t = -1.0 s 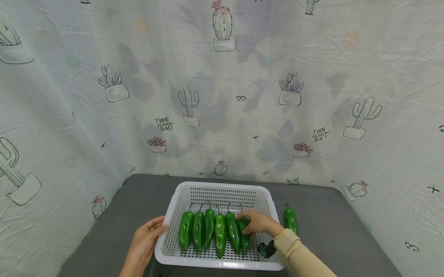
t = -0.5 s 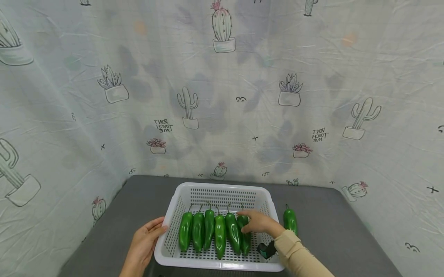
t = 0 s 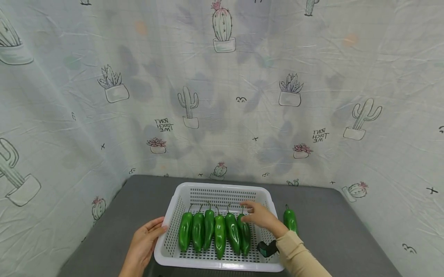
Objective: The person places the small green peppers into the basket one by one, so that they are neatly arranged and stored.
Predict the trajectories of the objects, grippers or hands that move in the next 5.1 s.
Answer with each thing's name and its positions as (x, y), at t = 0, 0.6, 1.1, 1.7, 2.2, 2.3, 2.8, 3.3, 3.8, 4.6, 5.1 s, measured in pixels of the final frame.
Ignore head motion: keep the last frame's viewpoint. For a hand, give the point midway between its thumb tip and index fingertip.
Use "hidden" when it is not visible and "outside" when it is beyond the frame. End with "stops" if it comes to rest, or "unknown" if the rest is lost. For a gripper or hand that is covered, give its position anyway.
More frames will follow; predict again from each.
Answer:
small green pepper: (291, 223) (291, 223) (291, 223) (291, 223) (291, 223) (291, 223) (290, 227) (290, 228) (289, 225) (287, 208) (283, 202)
right hand: (238, 214) (255, 196) (276, 195) (291, 209) (291, 219) (289, 220) (284, 220) (284, 222) (284, 218) (283, 202) (278, 195)

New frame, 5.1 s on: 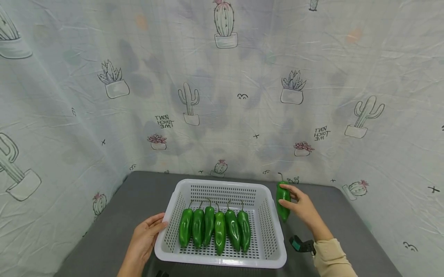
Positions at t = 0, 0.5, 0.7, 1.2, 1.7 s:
small green pepper: (284, 200) (274, 204) (268, 207) (259, 216) (256, 226)
right hand: (279, 193) (268, 196) (263, 199) (250, 210) (247, 219)

